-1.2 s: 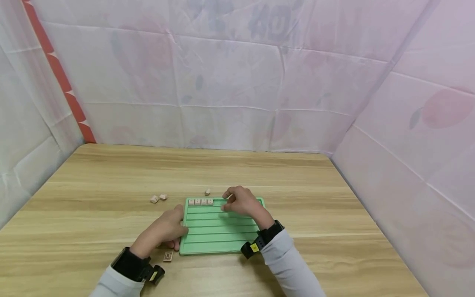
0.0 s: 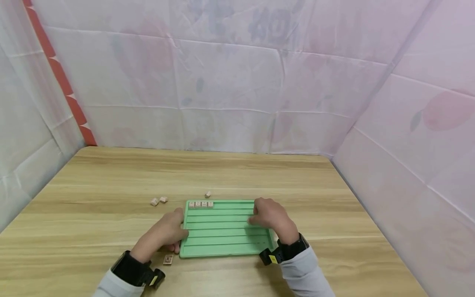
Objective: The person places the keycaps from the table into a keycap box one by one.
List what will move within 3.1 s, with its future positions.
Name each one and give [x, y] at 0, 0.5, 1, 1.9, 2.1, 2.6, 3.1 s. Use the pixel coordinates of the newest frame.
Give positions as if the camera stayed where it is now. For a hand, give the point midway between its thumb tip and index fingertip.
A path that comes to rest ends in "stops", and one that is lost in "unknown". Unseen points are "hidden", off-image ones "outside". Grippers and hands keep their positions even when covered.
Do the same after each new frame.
right hand: [261, 223] [278, 233] [283, 242] stops

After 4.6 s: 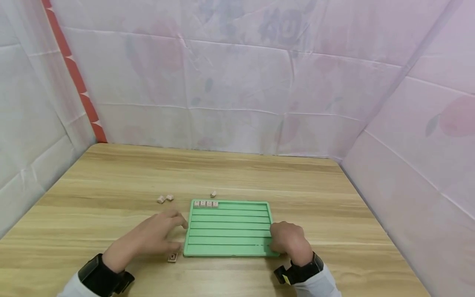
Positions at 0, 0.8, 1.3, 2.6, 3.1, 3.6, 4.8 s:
small beige keycap: [172, 257] [172, 257] [173, 257] [172, 252] [172, 247] [172, 233] [178, 228]

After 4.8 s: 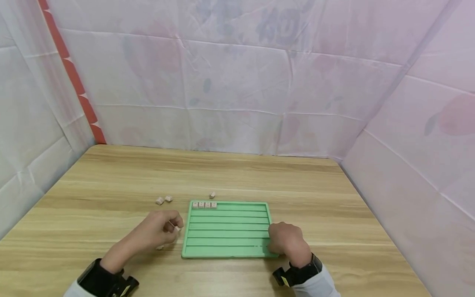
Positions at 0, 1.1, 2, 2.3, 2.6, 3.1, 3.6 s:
small beige keycap: [177, 229] [178, 227] [181, 225] [182, 222] [182, 222] [183, 222] [187, 219]
left hand: [183, 235] [187, 234] [188, 228] [189, 227] [188, 227] [190, 227] [194, 223]

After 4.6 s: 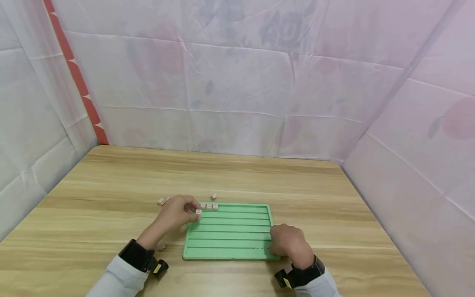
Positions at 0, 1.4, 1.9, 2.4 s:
small beige keycap: [198, 212] [214, 204] [219, 204] [220, 205]
left hand: [205, 217] [222, 210] [227, 209] [228, 209]

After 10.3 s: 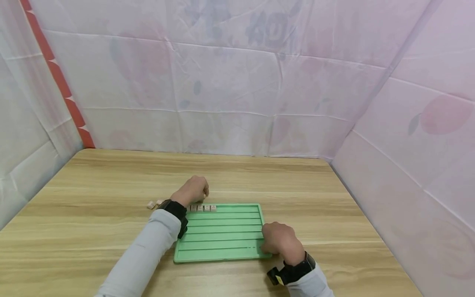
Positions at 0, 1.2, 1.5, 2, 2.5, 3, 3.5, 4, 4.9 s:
small beige keycap: [203, 196] [205, 189] [204, 188] [204, 191] [204, 193] [206, 194] [210, 195] [210, 196] [218, 201]
left hand: [210, 198] [212, 193] [213, 192] [212, 192] [211, 196] [212, 198] [216, 199] [217, 200] [225, 205]

